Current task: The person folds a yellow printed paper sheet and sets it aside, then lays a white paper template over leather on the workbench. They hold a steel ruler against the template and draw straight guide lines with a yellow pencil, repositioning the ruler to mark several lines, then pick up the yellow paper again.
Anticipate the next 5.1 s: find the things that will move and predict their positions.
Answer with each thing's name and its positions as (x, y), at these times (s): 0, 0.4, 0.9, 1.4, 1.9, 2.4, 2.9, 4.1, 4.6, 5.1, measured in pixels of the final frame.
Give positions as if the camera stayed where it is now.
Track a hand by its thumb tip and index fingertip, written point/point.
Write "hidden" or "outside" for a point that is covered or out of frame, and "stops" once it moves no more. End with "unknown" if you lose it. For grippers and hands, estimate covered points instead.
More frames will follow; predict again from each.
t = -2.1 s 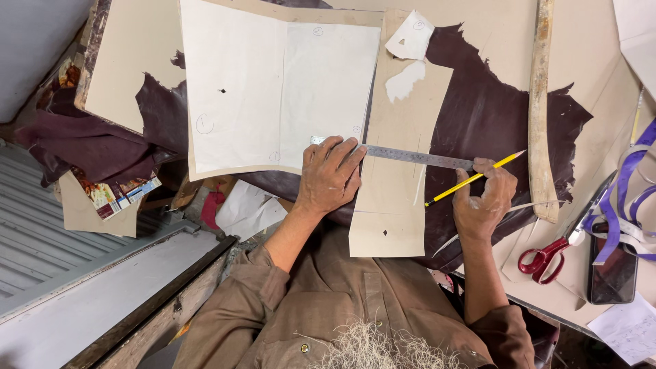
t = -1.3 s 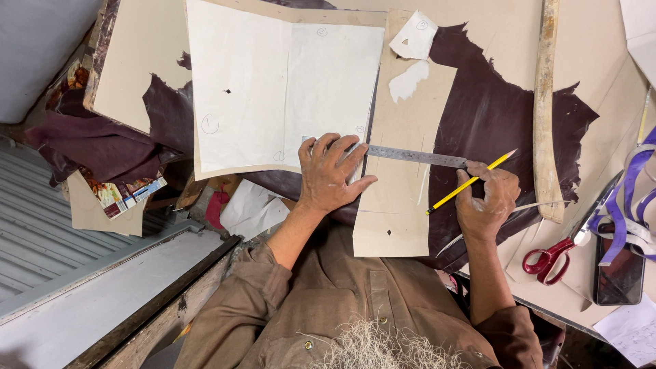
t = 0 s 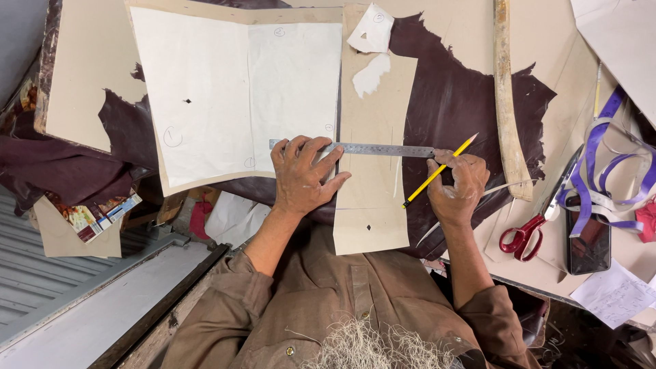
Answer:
steel ruler: (355, 149) (354, 148) (353, 149) (353, 142) (352, 142) (352, 143) (351, 143) (343, 134) (348, 117) (438, 128)
yellow pencil: (441, 170) (440, 170) (444, 167) (453, 183) (411, 199) (409, 196) (408, 196) (419, 135) (419, 139) (444, 203)
left hand: (349, 178)/(339, 153) (348, 178)/(339, 153) (349, 177)/(340, 152) (348, 172)/(340, 147) (348, 172)/(340, 146) (347, 172)/(339, 147) (346, 172)/(338, 147) (296, 181)/(296, 168) (294, 195)/(294, 185) (325, 136)/(326, 101)
right hand: (430, 163)/(437, 161) (430, 163)/(437, 160) (431, 162)/(443, 154) (442, 160)/(450, 148) (398, 176)/(402, 173) (393, 175)/(399, 170) (392, 174)/(398, 170) (412, 141)/(406, 121) (415, 142)/(410, 135) (429, 199)/(429, 194)

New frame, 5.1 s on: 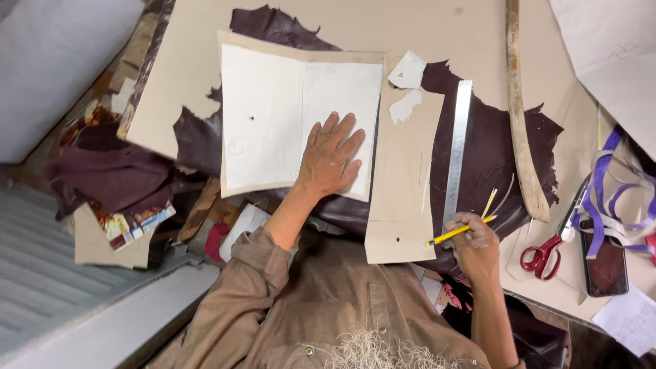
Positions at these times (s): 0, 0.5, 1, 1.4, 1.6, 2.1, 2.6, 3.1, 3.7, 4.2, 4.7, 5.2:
steel ruler: (456, 162) (386, 175) (373, 169) stops
yellow pencil: (462, 230) (397, 235) (379, 229) (377, 235) (376, 235) (401, 240) (404, 191) (396, 177) (401, 222) (418, 227) (429, 226) (429, 223)
left hand: (356, 163)/(360, 133) (367, 164)/(368, 128) (371, 187)/(372, 135) (367, 191)/(365, 135) stops
right hand: (448, 225)/(448, 221) (391, 231)/(392, 224) (367, 227)/(377, 213) (364, 235)/(370, 218) (363, 237)/(370, 218) (393, 225)/(390, 210) (392, 174)/(394, 167) (384, 161)/(384, 154) (385, 200)/(382, 200) (399, 207)/(396, 204) (409, 224)/(423, 200) (405, 220)/(421, 195)

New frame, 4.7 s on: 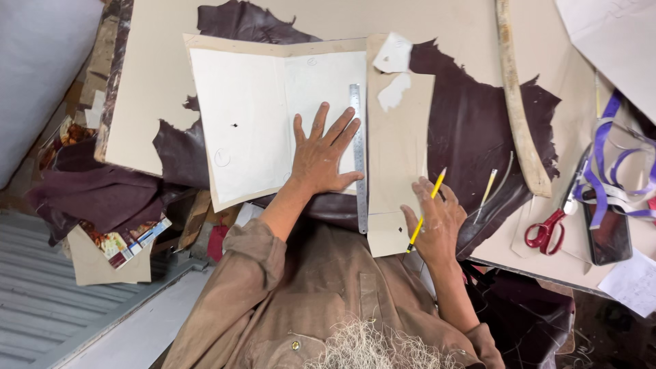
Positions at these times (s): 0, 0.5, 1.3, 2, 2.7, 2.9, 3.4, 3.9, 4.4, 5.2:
yellow pencil: (426, 210) (426, 207) (404, 125) (394, 132) (391, 135) (390, 133) (389, 134) (395, 132) (398, 170) (393, 169)
right hand: (406, 210)/(418, 184) (401, 206)/(415, 179) (384, 130)/(388, 100) (381, 127)/(380, 104) (380, 130)/(378, 107) (379, 132)/(378, 108) (379, 131)/(377, 109) (382, 129)/(385, 101) (386, 151)/(374, 155) (379, 157)/(381, 142)

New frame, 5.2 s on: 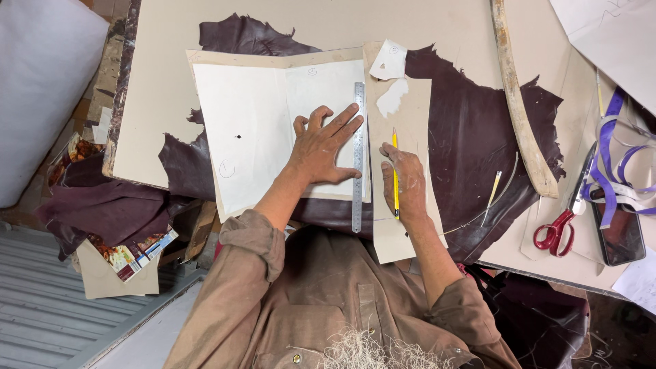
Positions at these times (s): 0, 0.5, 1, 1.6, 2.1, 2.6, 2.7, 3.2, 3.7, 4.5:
steel ruler: (358, 157) (360, 158) (360, 162) (360, 163) (360, 163) (362, 162) (363, 163) (368, 150) stops
yellow pencil: (396, 173) (388, 174) (389, 173) (397, 167) (389, 140) (396, 136) (400, 158) (335, 193) (324, 201) (362, 191)
left hand: (358, 183)/(361, 120) (361, 181)/(364, 121) (361, 188)/(363, 126) (360, 190)/(363, 127) (359, 189)/(363, 126) (362, 187)/(365, 125) (363, 186)/(366, 125) (337, 163)/(339, 137) (317, 171)/(329, 156) (323, 185)/(324, 157)
right hand: (381, 162)/(383, 147) (379, 171)/(382, 147) (378, 171)/(381, 149) (377, 152)/(376, 149) (375, 127)/(372, 122) (380, 126)/(377, 123) (382, 149)/(379, 146) (351, 210)/(357, 181) (349, 204)/(346, 195) (369, 208)/(382, 209)

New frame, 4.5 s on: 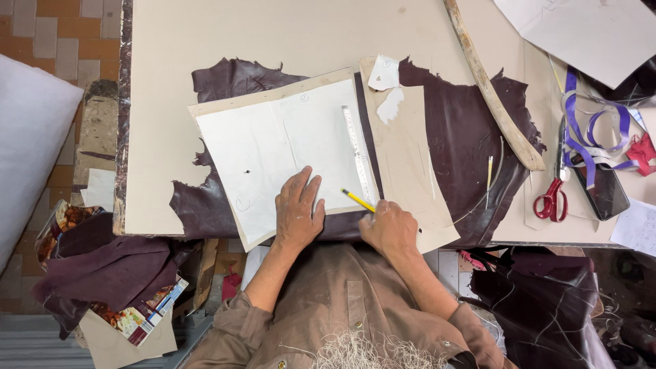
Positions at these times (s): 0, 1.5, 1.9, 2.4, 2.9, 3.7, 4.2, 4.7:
steel ruler: (361, 164) (447, 138) stops
yellow pencil: (361, 202) (444, 181) stops
white folding template with yellow printed back: (287, 156) (301, 175) (303, 179) (304, 182) (304, 183) (313, 193) (315, 199) (321, 210)
red-handled scissors: (556, 184) (467, 247) (424, 252) (421, 251) (420, 251) (418, 248) (415, 246) (417, 240)
left hand: (322, 204)/(317, 177) (351, 219)/(362, 187) (355, 227)/(370, 191) (355, 229)/(370, 193) (358, 229)/(370, 194) (366, 240)/(376, 205) (372, 250)/(381, 214) (375, 263)/(385, 226)
right hand: (368, 217)/(381, 216) (464, 261)/(466, 271) (425, 274)/(432, 288) (417, 271)/(427, 287) (417, 273)/(431, 292) (415, 267)/(430, 286) (412, 265)/(424, 284) (409, 263)/(413, 277)

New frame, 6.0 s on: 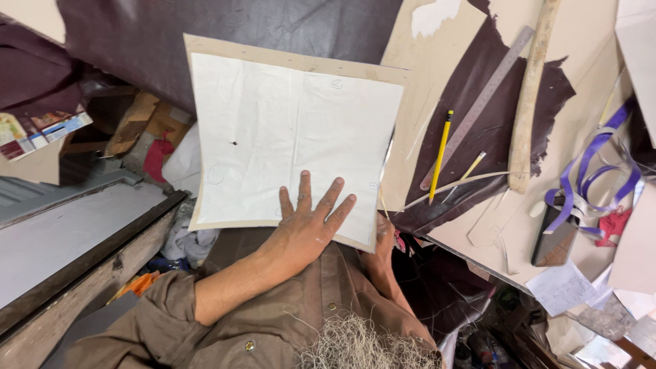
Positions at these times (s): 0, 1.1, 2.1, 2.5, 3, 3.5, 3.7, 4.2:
white folding template with yellow printed back: (294, 144) (311, 81) (299, 72) (304, 82) (275, 43) (256, 49) (252, 53) (249, 60)
red-handled scissors: (385, 179) (479, 181) stops
left hand: (324, 228)/(352, 196) (252, 102)/(228, 88) (249, 88)/(224, 44) (311, 107)/(303, 57) (262, 28)/outside (274, 42)/outside (274, 53)/outside (280, 60)/outside
right hand: (361, 218)/(355, 216) (375, 62)/(404, 49) (316, 89)/(325, 43) (314, 108)/(320, 63) (265, 142)/(262, 104) (228, 163)/(237, 113) (248, 161)/(270, 109) (299, 145)/(317, 100)

